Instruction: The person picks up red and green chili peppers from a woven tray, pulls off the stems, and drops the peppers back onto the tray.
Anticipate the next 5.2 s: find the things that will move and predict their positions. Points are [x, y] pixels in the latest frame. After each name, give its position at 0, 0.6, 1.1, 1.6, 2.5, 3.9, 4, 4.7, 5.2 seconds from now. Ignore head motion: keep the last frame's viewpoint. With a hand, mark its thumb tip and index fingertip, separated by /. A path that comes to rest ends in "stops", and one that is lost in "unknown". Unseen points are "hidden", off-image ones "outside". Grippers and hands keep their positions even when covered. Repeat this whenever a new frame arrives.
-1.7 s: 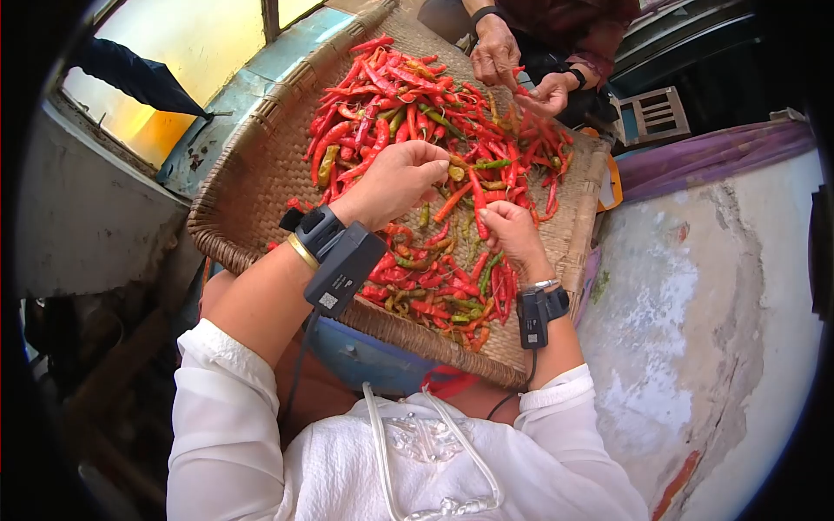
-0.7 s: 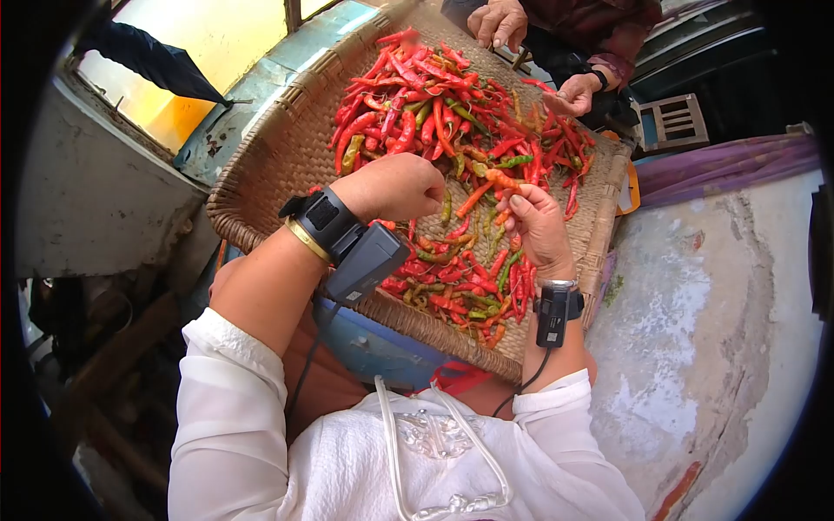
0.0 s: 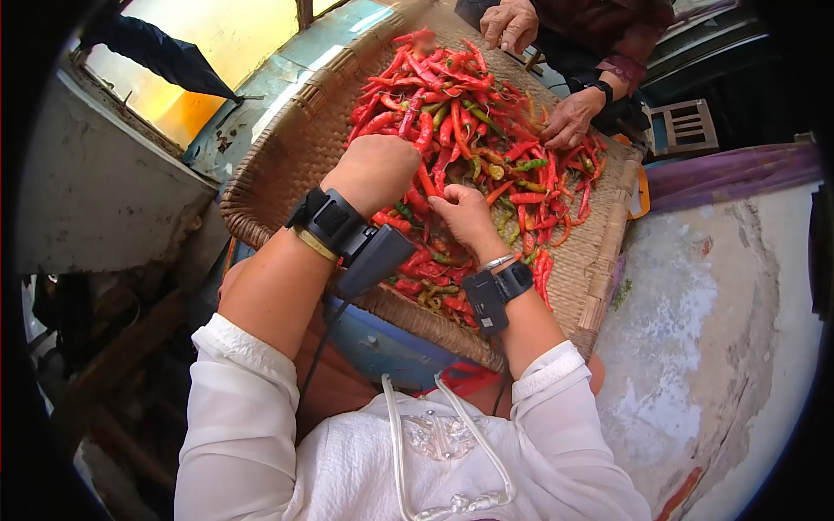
red chili pepper: [426, 181] [548, 204] hidden hidden hidden hidden hidden hidden hidden
left hand: [400, 180]/[400, 170] [405, 183]/[409, 176] [417, 194]/[415, 189] [429, 183]/[430, 172] [403, 210]/[398, 203] [434, 243]/[416, 230] [433, 241]/[417, 228] [502, 195]/[498, 183] [490, 208]/[466, 203]
right hand: [429, 201]/[436, 208] [553, 222]/[543, 228] [529, 209]/[515, 205] [532, 199]/[527, 192] [438, 243]/[437, 233] [551, 265]/[546, 258] [545, 267]/[541, 262] [509, 292]/[512, 284] [498, 296]/[504, 286]

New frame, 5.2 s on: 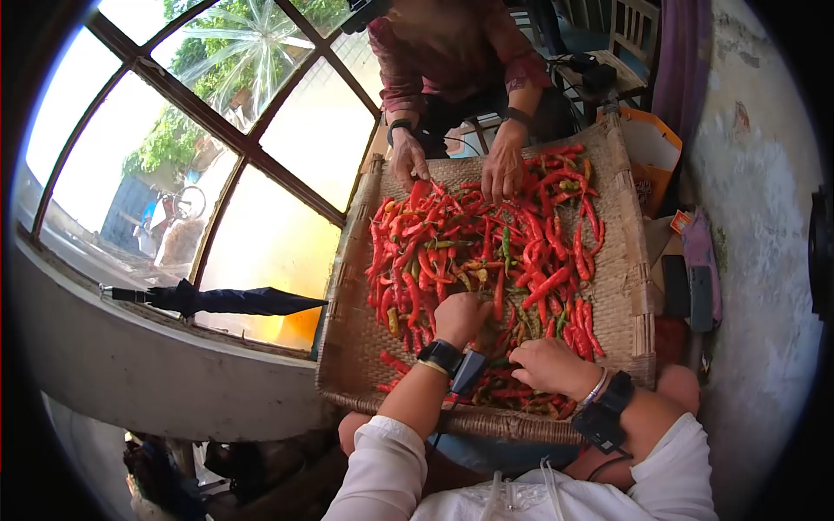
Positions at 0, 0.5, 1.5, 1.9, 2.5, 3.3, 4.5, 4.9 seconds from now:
curved yellow-green chili pepper: hidden [520, 315] [572, 276] stops
bright green chili pepper: [506, 244] [506, 244] [506, 244] [522, 260] [525, 243] [503, 249] hidden hidden
left hand: [492, 304]/[474, 311] [514, 299]/[510, 307] [505, 272]/[492, 257] [518, 278]/[515, 287] [525, 260]/[531, 263] [477, 299]/[470, 295] [424, 284]/[397, 251] [427, 326]/[412, 284]
right hand: [514, 376]/[521, 364] [520, 339]/[533, 316] [526, 318]/[520, 309] [524, 321]/[515, 319] [521, 323]/[514, 326] [517, 327]/[510, 328] stops

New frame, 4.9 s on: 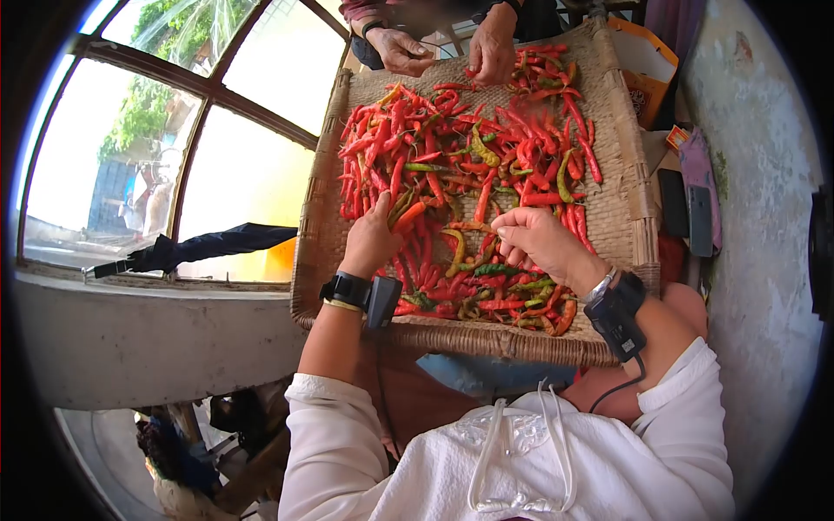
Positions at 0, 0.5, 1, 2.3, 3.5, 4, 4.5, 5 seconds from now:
curved orange-red chili pepper: [409, 216] [417, 272] [417, 272] [417, 272] [415, 279] [452, 158] [484, 148] [484, 148]
red chili pepper: hidden hidden hidden hidden hidden hidden [417, 245] [460, 214]
left hand: [402, 234]/[383, 190] [410, 246]/[400, 227] [427, 234]/[414, 232] [397, 214]/[405, 213] [404, 271]/[400, 266] [410, 267]/[405, 262] [408, 228]/[411, 236] [435, 238]/[436, 232]
right hand: [500, 230]/[494, 231] [501, 231]/[496, 233] [501, 240]/[496, 241] [464, 159]/[462, 167] [433, 270]/[431, 259] [480, 169]/[487, 162] [417, 258]/[416, 252] [460, 206]/[455, 208]

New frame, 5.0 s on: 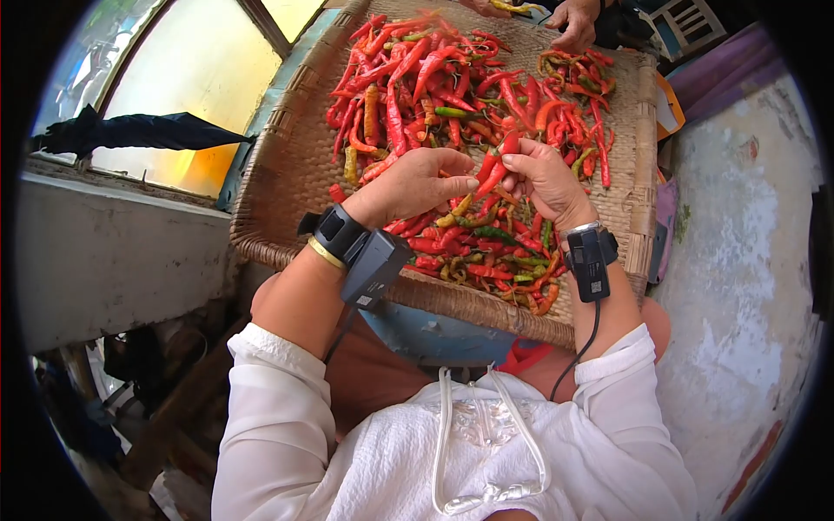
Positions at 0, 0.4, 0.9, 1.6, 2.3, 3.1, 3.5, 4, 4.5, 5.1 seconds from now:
light green chili pepper: [423, 204] [423, 204] [423, 204] [427, 206] [431, 207] [443, 142] [516, 111] hidden hidden hidden
orange-red chili pepper: hidden hidden hidden hidden hidden hidden hidden [420, 190] [510, 106] hidden
left hand: [471, 181]/[462, 174] [458, 166]/[450, 172] [455, 140]/[454, 152] [427, 211]/[416, 196] [429, 156]/[409, 155] [449, 139]/[444, 152] [430, 180]/[423, 174] [405, 241]/[399, 235] [434, 214]/[434, 214] [471, 130]/[481, 117]
right hand: [505, 156]/[496, 156] [552, 120]/[540, 123] [474, 179]/[464, 184] [448, 201]/[440, 180] [449, 202]/[453, 198] [491, 145]/[478, 146] [516, 136]/[504, 143] [444, 216]/[444, 205] [542, 127]/[537, 120] [513, 180]/[509, 182]

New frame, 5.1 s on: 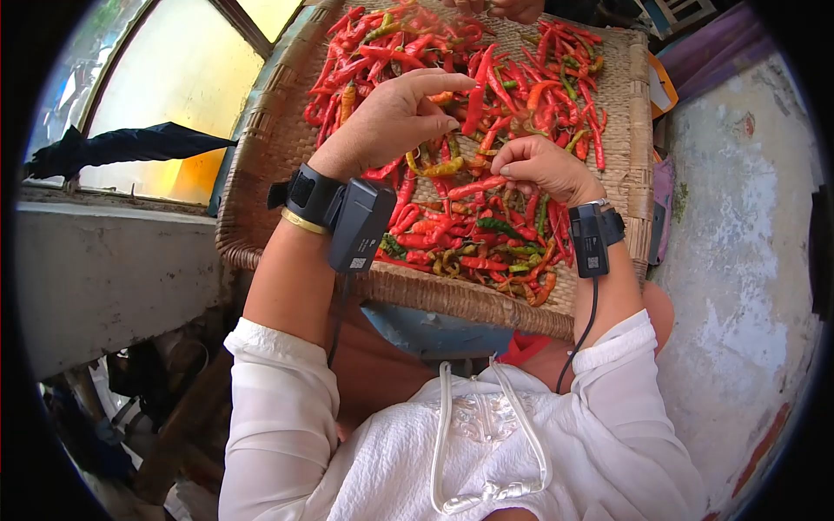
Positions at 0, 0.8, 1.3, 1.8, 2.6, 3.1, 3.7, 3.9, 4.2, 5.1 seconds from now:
small orange chili pepper: hidden [441, 174] [519, 99] [502, 90] [502, 90] hidden hidden hidden hidden hidden
orange-red chili pepper: hidden hidden hidden [419, 146] [452, 149] hidden hidden hidden hidden hidden
left hand: [453, 118]/[463, 104] [419, 204]/[417, 196] [383, 156]/[369, 150] [414, 165]/[405, 156] [414, 176]/[411, 164] [443, 131]/[437, 139] [444, 130]/[443, 138] [448, 138]/[449, 143] [442, 137]/[433, 126] [412, 165]/[394, 109]
right hand: [502, 167]/[498, 170] [452, 179]/[447, 167] [514, 120]/[504, 118] [452, 170]/[447, 167] [497, 134]/[490, 133] [472, 144]/[458, 151] [484, 132]/[471, 133] [445, 194]/[438, 183] [491, 157]/[485, 149] [458, 191]/[453, 185]

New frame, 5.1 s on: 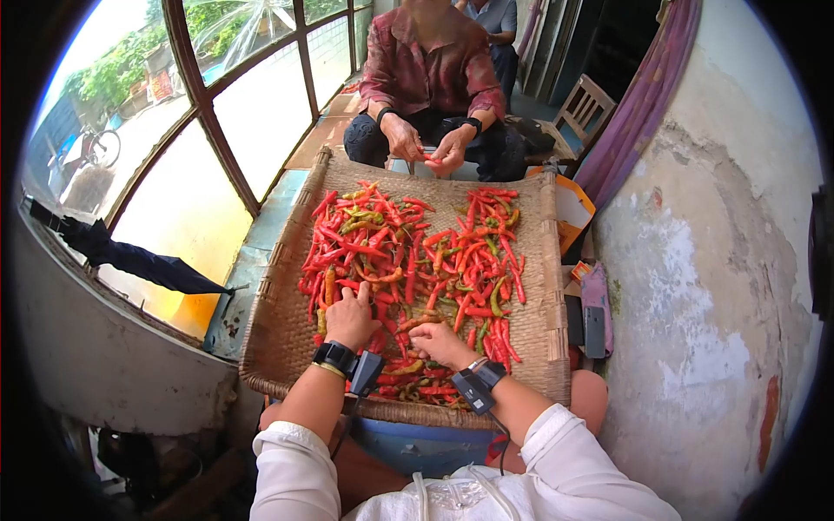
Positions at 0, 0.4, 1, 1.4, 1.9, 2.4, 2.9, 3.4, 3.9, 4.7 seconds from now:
curved red chili pepper: hidden hidden [401, 328] [403, 332] [406, 338] [416, 313] hidden hidden hidden hidden
left hand: [378, 324]/[363, 285] [372, 323]/[368, 291] [396, 342]/[389, 328] [406, 345]/[401, 335] [392, 340]/[390, 333] [386, 330]/[390, 318] [404, 348]/[407, 329] [400, 339]/[400, 336] [372, 309]/[370, 306] [381, 328]/[381, 324]
right hand: [411, 340]/[408, 336] [411, 343]/[408, 339] [408, 338]/[404, 332] [405, 347]/[396, 330] [412, 355]/[415, 349] [430, 336]/[428, 338] [449, 289]/[448, 271] [415, 344]/[411, 335] [450, 285]/[440, 286] [443, 361]/[430, 360]

